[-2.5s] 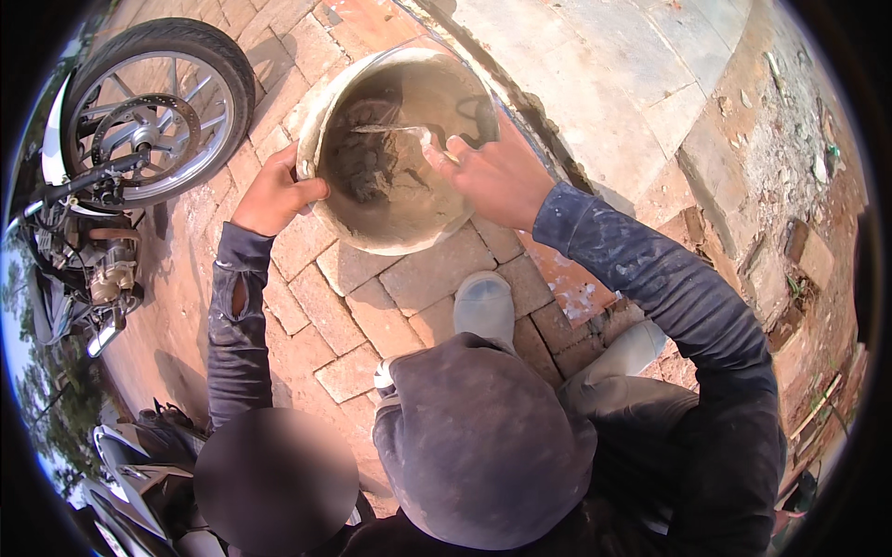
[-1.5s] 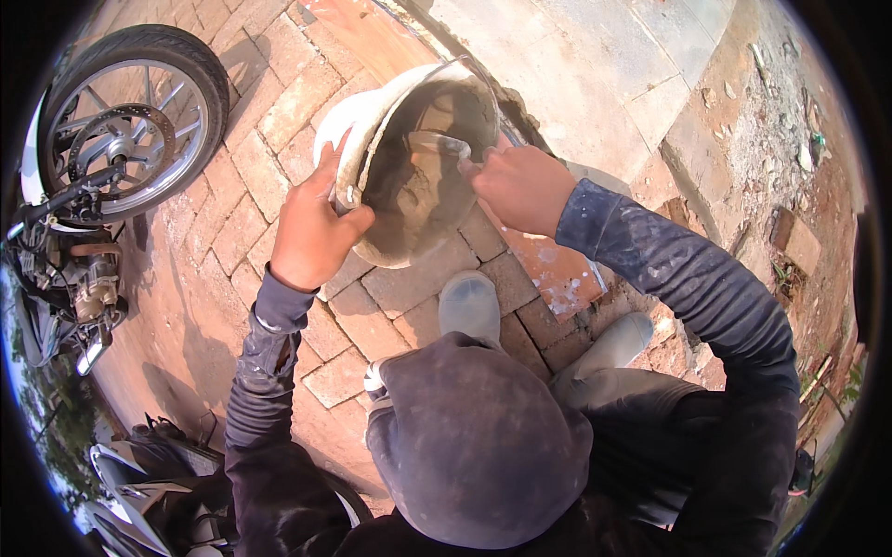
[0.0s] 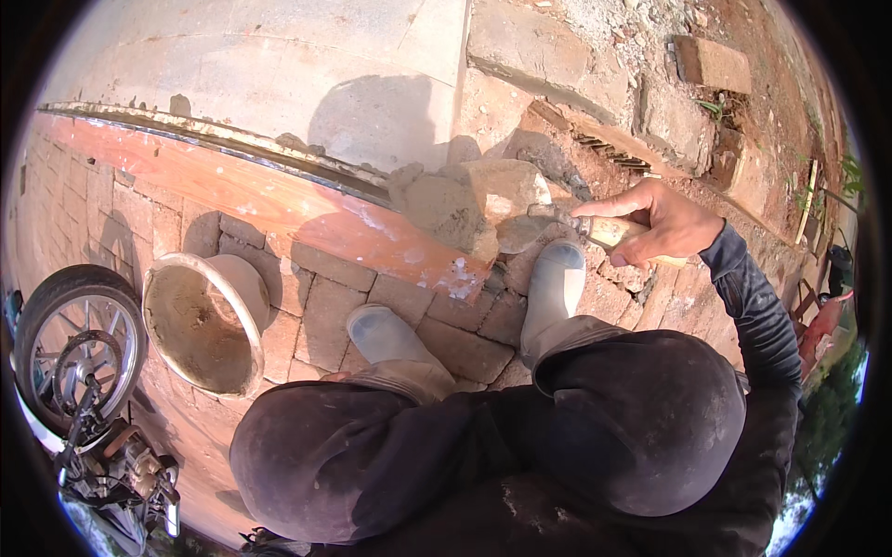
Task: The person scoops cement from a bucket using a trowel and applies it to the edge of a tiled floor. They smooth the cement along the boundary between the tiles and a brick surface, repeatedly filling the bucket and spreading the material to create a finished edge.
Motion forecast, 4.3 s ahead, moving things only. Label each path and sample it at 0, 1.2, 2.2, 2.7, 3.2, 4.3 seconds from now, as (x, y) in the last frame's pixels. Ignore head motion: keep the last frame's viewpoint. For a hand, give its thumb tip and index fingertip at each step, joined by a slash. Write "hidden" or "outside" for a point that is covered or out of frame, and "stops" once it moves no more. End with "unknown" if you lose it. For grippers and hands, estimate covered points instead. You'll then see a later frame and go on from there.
wooden-handled steel trowel: (519, 209) (525, 235) (535, 230) (533, 228) (533, 220) (499, 228)
right hand: (612, 263)/(572, 214) (567, 283)/(548, 254) (586, 278)/(562, 250) (584, 275)/(557, 246) (588, 271)/(561, 241) (550, 276)/(525, 245)

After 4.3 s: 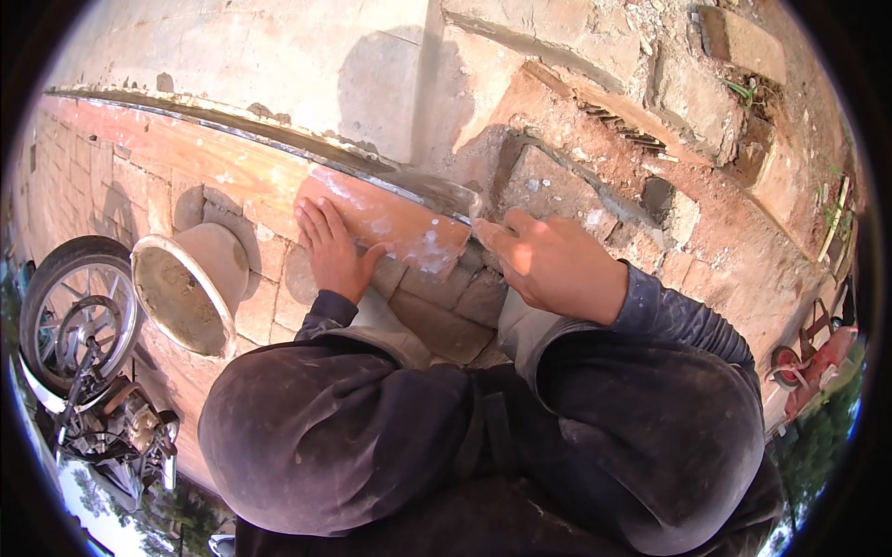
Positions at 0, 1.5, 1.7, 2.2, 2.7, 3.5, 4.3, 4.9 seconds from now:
white plastic cement bucket: (191, 287) (191, 287) (191, 287) (203, 240) (190, 227) (189, 222) stops
wooden-handled steel trowel: (463, 203) (455, 173) (345, 176) (173, 222) (176, 221) (194, 237) (165, 194) (178, 190)
right hand: (520, 262)/(493, 225) (574, 269)/(521, 208) (513, 262)/(417, 206) (234, 196)/(192, 211) (231, 213)/(202, 208) (229, 209)/(216, 217) (217, 178)/(187, 188) (231, 205)/(225, 196)

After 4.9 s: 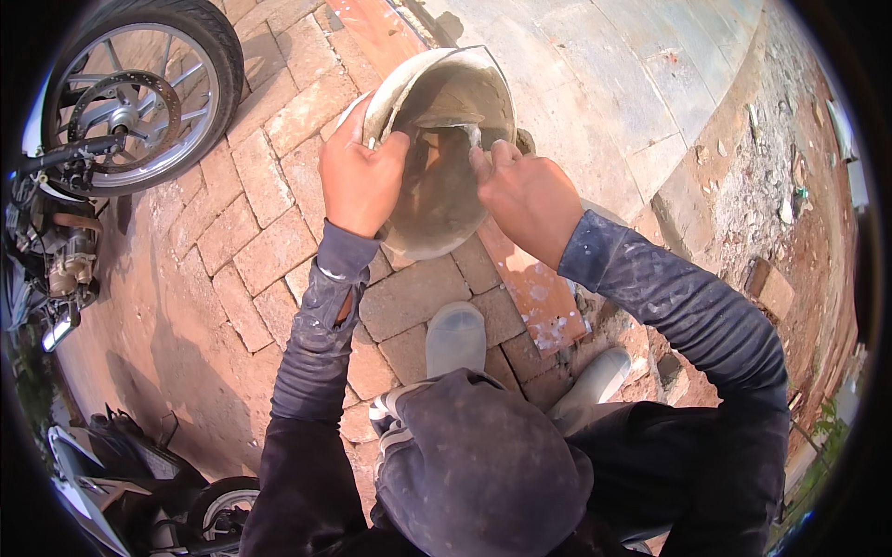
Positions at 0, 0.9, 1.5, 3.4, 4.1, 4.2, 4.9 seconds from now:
white plastic cement bucket: (435, 150) (425, 167) (427, 172) (283, 118) stops
wooden-handled steel trowel: (460, 125) (469, 165) (444, 226) (644, 334) (617, 328) (608, 326) (609, 339)
left hand: (390, 135)/(385, 99) (391, 209)/(377, 153) (394, 216)/(365, 175) (499, 269)/(483, 199) (500, 274)/(482, 197) (500, 274)/(481, 196) (493, 275)/(473, 197)
right hand: (506, 191)/(498, 177) (510, 189)/(496, 178) (491, 262)/(470, 237) (671, 405)/(671, 372) (616, 387)/(625, 359) (610, 384)/(616, 358) (626, 383)/(622, 369)

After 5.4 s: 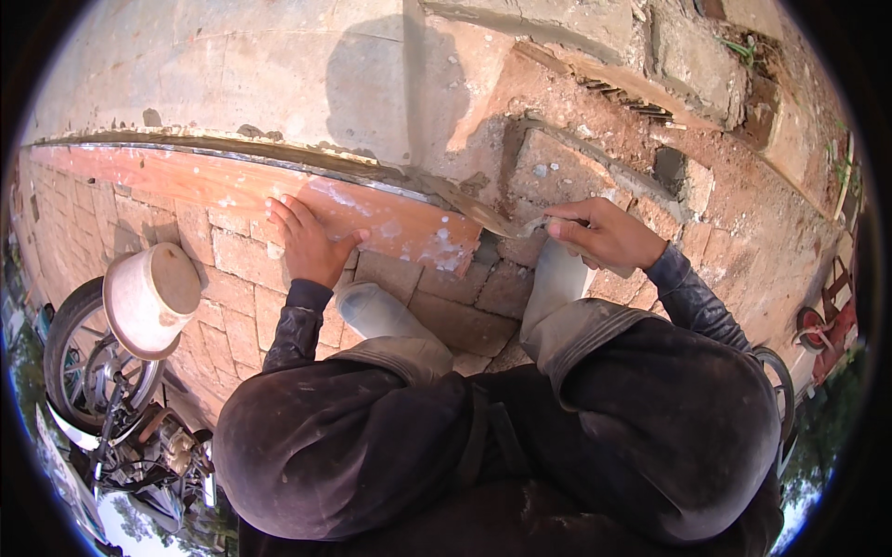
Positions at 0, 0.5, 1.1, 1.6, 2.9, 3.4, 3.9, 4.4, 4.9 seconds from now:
wooden-handled steel trowel: (507, 227) (491, 229) (480, 207) (457, 196) (375, 178) (458, 192) (544, 217) (535, 239) (534, 215)
right hand: (555, 229)/(546, 222) (543, 217)/(534, 210) (518, 198)/(511, 189) (498, 189)/(490, 180) (409, 172)/(413, 156) (495, 184)/(493, 172) (587, 216)/(591, 237) (577, 233)/(575, 239) (575, 209)/(564, 191)

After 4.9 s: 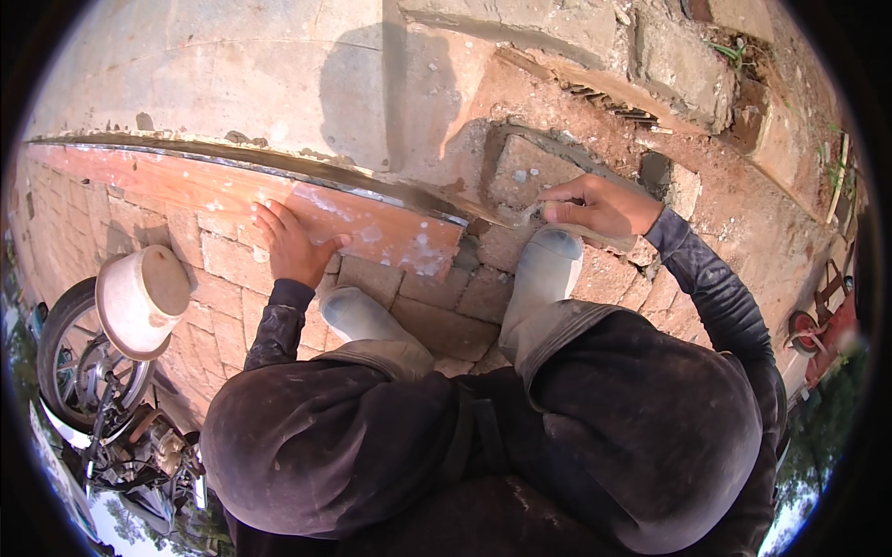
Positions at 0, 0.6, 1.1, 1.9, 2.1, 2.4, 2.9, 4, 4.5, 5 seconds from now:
wooden-handled steel trowel: (510, 220) (523, 218) (494, 235) (521, 230) (517, 254) (508, 245) (518, 247) (508, 242) (497, 229) (450, 211)
right hand: (550, 214)/(541, 196) (565, 216)/(558, 201) (541, 235)/(535, 225) (565, 218)/(554, 205) (571, 240)/(563, 227) (550, 229)/(540, 228) (567, 228)/(555, 231) (557, 231)/(552, 220) (542, 221)/(533, 212) (481, 202)/(473, 191)

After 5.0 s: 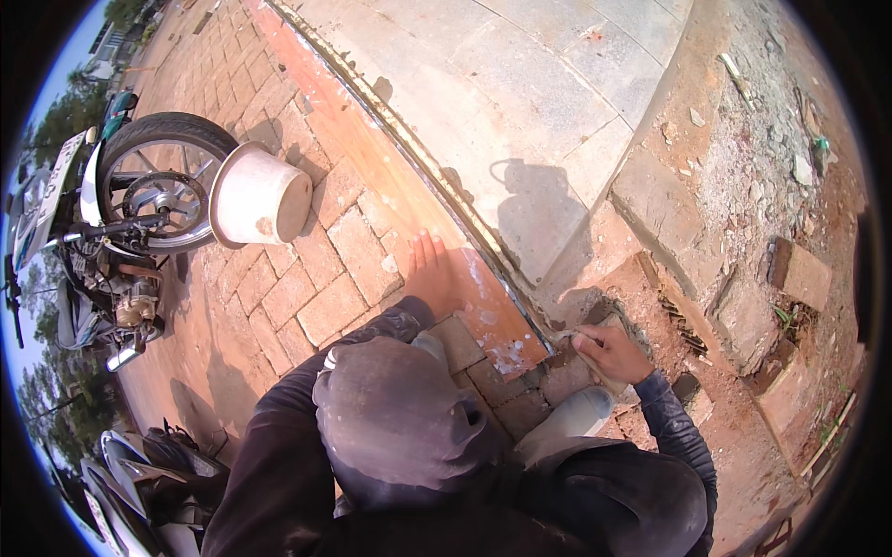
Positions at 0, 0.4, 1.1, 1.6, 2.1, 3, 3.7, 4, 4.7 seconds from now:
wooden-handled steel trowel: (555, 338) (571, 344) (427, 153) (465, 198) (528, 283) (574, 361) (536, 300) (571, 350) (568, 354)
right hand: (581, 345)/(575, 336) (597, 358)/(595, 338) (429, 149)/(449, 163) (483, 193)/(495, 208) (543, 283)/(544, 292) (605, 376)/(603, 357) (562, 312)/(564, 304) (600, 363)/(598, 344) (598, 374)/(594, 364)

